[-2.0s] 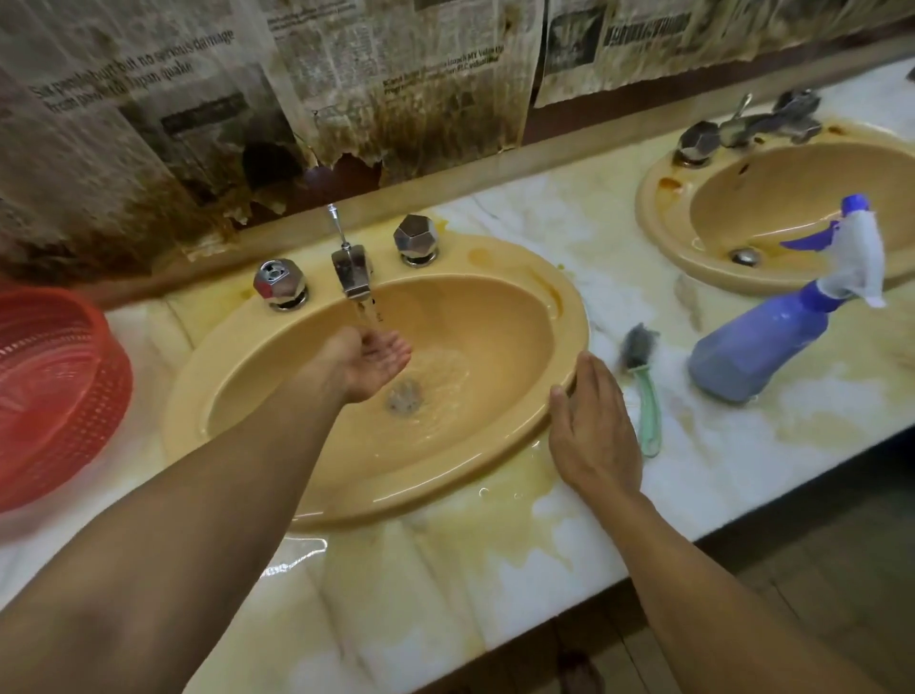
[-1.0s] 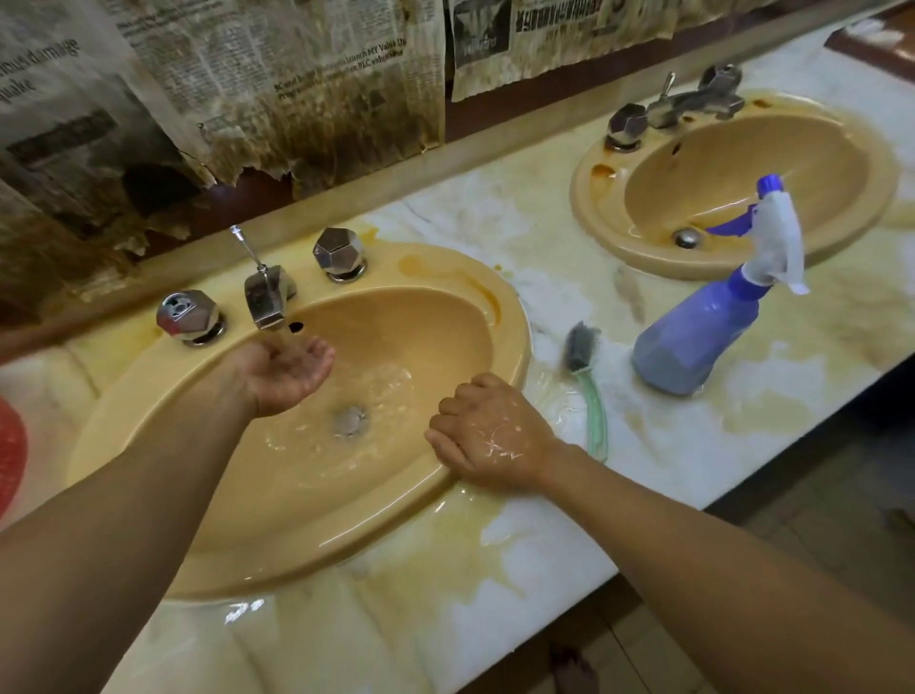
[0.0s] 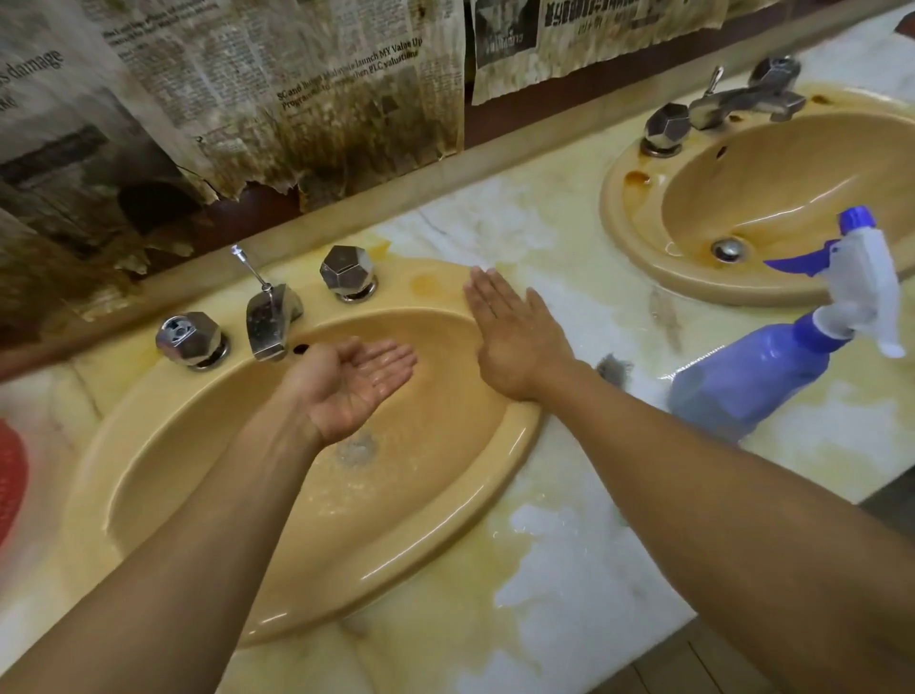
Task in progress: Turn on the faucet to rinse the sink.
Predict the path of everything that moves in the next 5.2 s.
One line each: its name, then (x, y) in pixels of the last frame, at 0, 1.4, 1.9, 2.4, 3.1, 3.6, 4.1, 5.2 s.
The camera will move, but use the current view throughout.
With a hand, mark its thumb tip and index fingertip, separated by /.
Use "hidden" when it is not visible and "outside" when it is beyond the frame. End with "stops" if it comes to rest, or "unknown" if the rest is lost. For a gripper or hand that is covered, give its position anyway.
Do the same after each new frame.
left hand: (368, 346)/(407, 350) (296, 378)/(326, 367) (436, 377)/(478, 395) (305, 378)/(327, 364) (343, 292)/(370, 282) (293, 377)/(305, 367) (285, 247)/(318, 245) (184, 543)/(196, 580)
right hand: (483, 341)/(474, 279) (495, 360)/(498, 295) (490, 413)/(530, 354) (490, 429)/(545, 375) (384, 319)/(373, 255) (470, 332)/(455, 283) (326, 266)/(333, 230) (321, 264)/(356, 249)

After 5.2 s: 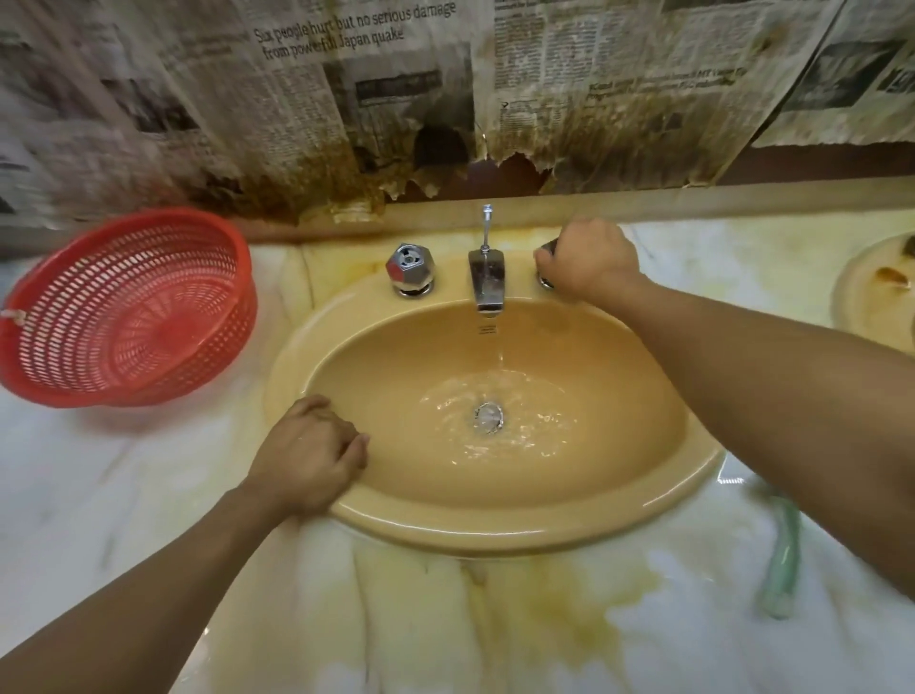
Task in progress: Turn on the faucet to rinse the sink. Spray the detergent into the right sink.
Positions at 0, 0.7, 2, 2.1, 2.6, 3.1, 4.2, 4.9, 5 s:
green scrub brush: (783, 541) (783, 541) (783, 541) (783, 541) (793, 510) (838, 468) outside outside outside
left hand: (360, 433)/(348, 465) (358, 432)/(347, 462) (671, 604)/(640, 516) (728, 612)/(685, 524) (826, 592)/(784, 537) (873, 551)/(854, 517) outside outside outside
right hand: (546, 246)/(577, 243) (553, 280)/(551, 239) outside outside outside outside outside outside outside

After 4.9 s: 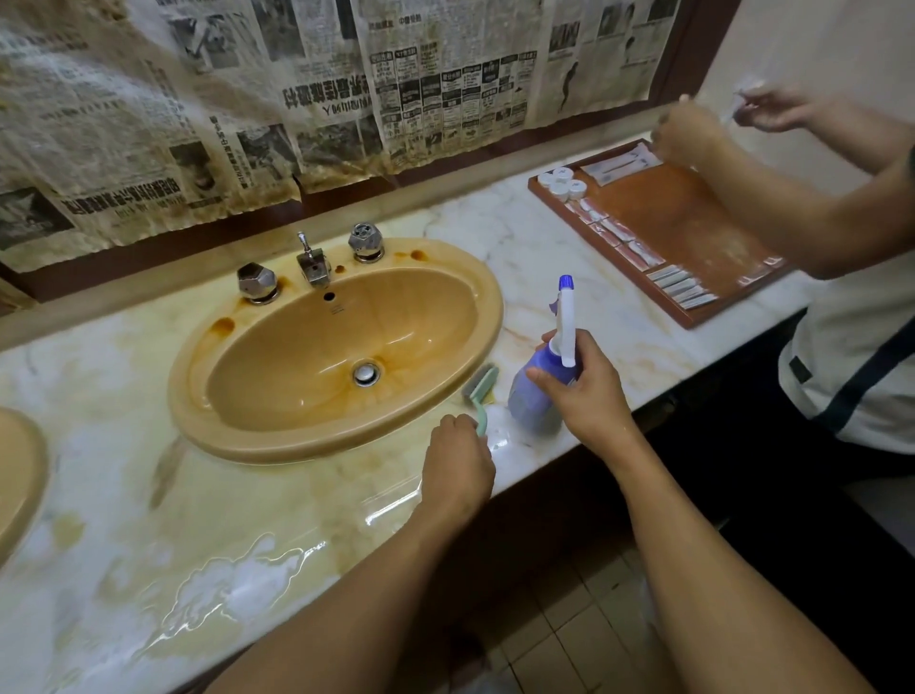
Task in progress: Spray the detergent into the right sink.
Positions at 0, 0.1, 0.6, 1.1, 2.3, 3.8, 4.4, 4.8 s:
purple spray bottle: (543, 381) (543, 385) (539, 384) (529, 386) (343, 489) (372, 488) (415, 467) (435, 456)
left hand: (475, 436)/(473, 431) (478, 439)/(475, 436) (483, 441)/(476, 430) (391, 448)/(391, 426) (237, 498)/(199, 428) (225, 491)/(180, 451) (239, 479)/(187, 449) (248, 481)/(186, 447)
right hand: (529, 371)/(546, 340) (528, 374)/(545, 345) (524, 375)/(542, 348) (517, 354)/(536, 313) (276, 417)/(273, 388) (295, 422)/(289, 400) (349, 393)/(362, 383) (381, 380)/(383, 371)

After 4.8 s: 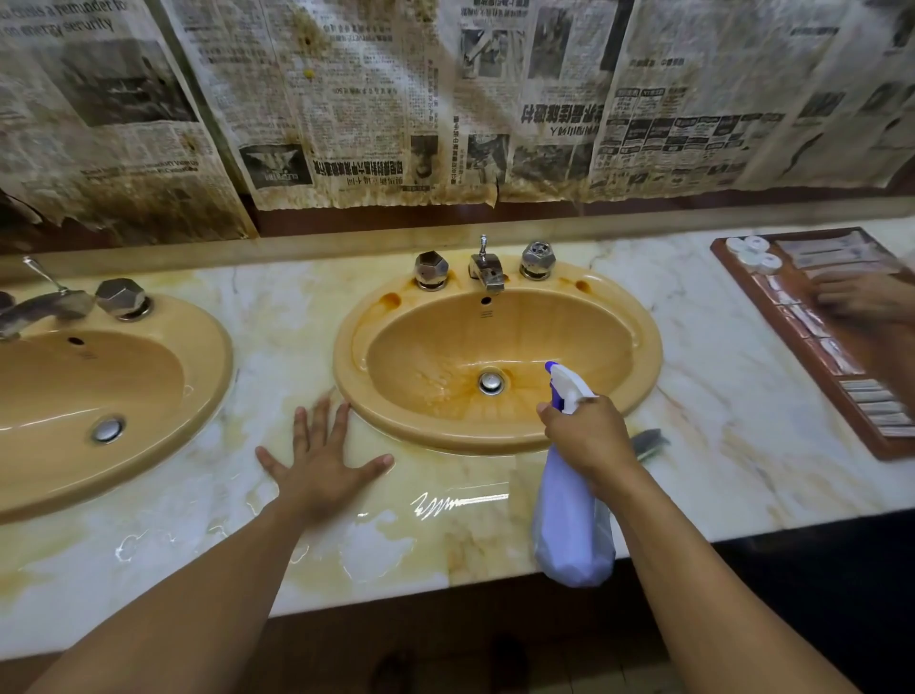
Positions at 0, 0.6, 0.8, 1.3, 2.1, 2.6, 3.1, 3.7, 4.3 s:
purple spray bottle: (570, 497) (574, 496) (569, 492) (555, 501) (547, 514) (571, 509) (525, 475) (519, 484) (561, 512)
left hand: (390, 451)/(343, 400) (393, 454)/(343, 402) (393, 453)/(343, 401) (393, 454)/(344, 401) (392, 454)/(343, 401) (395, 453)/(338, 395) (385, 442)/(330, 382) stops
right hand: (546, 404)/(545, 395) (549, 403)/(553, 386) (537, 404)/(547, 409) (532, 410)/(535, 390) (487, 429)/(492, 415) (499, 435)/(492, 410) (459, 416)/(458, 400) (479, 406)/(467, 399) (553, 420)/(552, 395)

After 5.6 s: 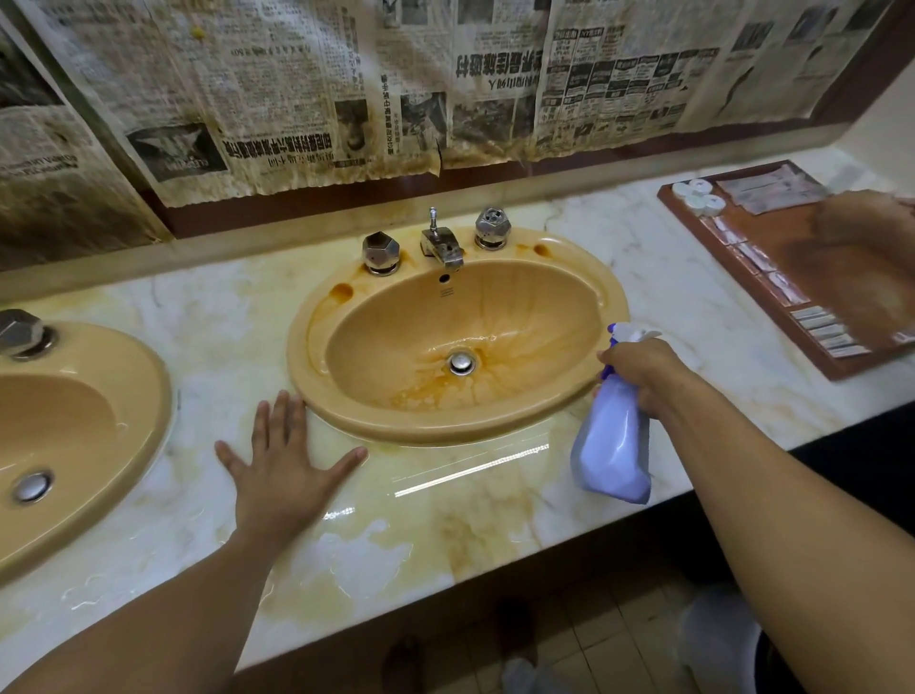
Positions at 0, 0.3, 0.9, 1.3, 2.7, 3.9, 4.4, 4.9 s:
purple spray bottle: (615, 426) (604, 419) (575, 406) (553, 394) (556, 474) (523, 445) (584, 430) (602, 422)
right hand: (603, 363)/(602, 350) (600, 354)/(599, 350) (570, 335)/(571, 306) (538, 325)/(544, 308) (488, 421)/(477, 406) (441, 404)/(442, 400) (499, 398)/(504, 390) (513, 404)/(510, 392)

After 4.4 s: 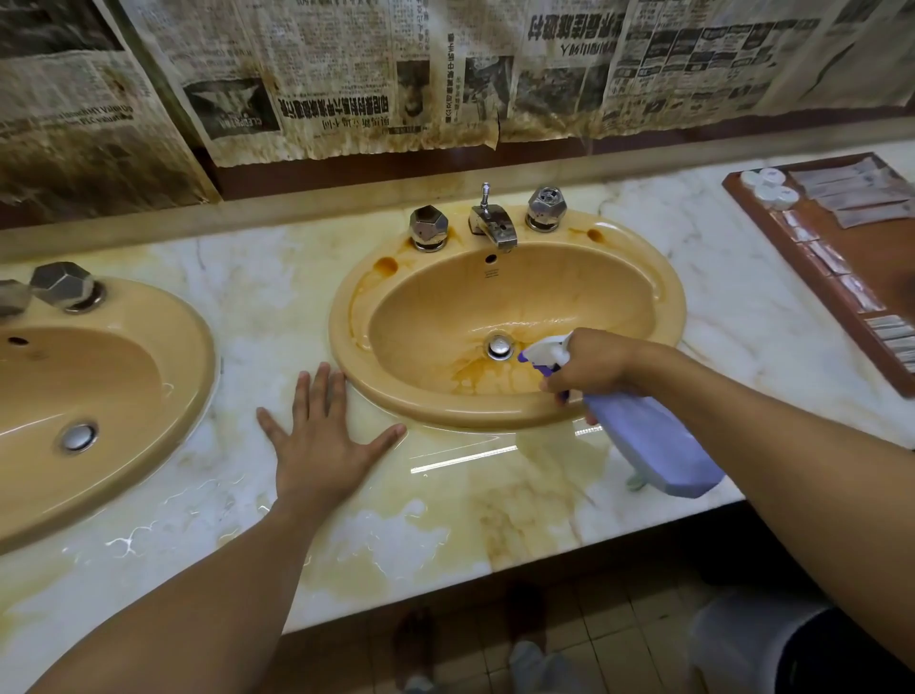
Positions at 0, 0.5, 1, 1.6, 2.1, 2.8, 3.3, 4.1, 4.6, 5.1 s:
purple spray bottle: (639, 429) (660, 423) (632, 397) (636, 379) (711, 373) (674, 456) (678, 416) (696, 372) (718, 365) (687, 345)
left hand: (398, 418)/(333, 367) (398, 417)/(334, 367) (399, 417)/(334, 367) (398, 416)/(334, 367) (394, 414)/(340, 374) (352, 379)/(323, 323) stops
right hand: (550, 388)/(553, 380) (565, 396)/(560, 383) (534, 381)/(539, 371) (548, 379)/(556, 369) (618, 356)/(617, 344) (611, 379)/(615, 389) (608, 372)/(612, 378) (636, 308)/(638, 298) (652, 300)/(672, 298) (629, 283)/(635, 281)

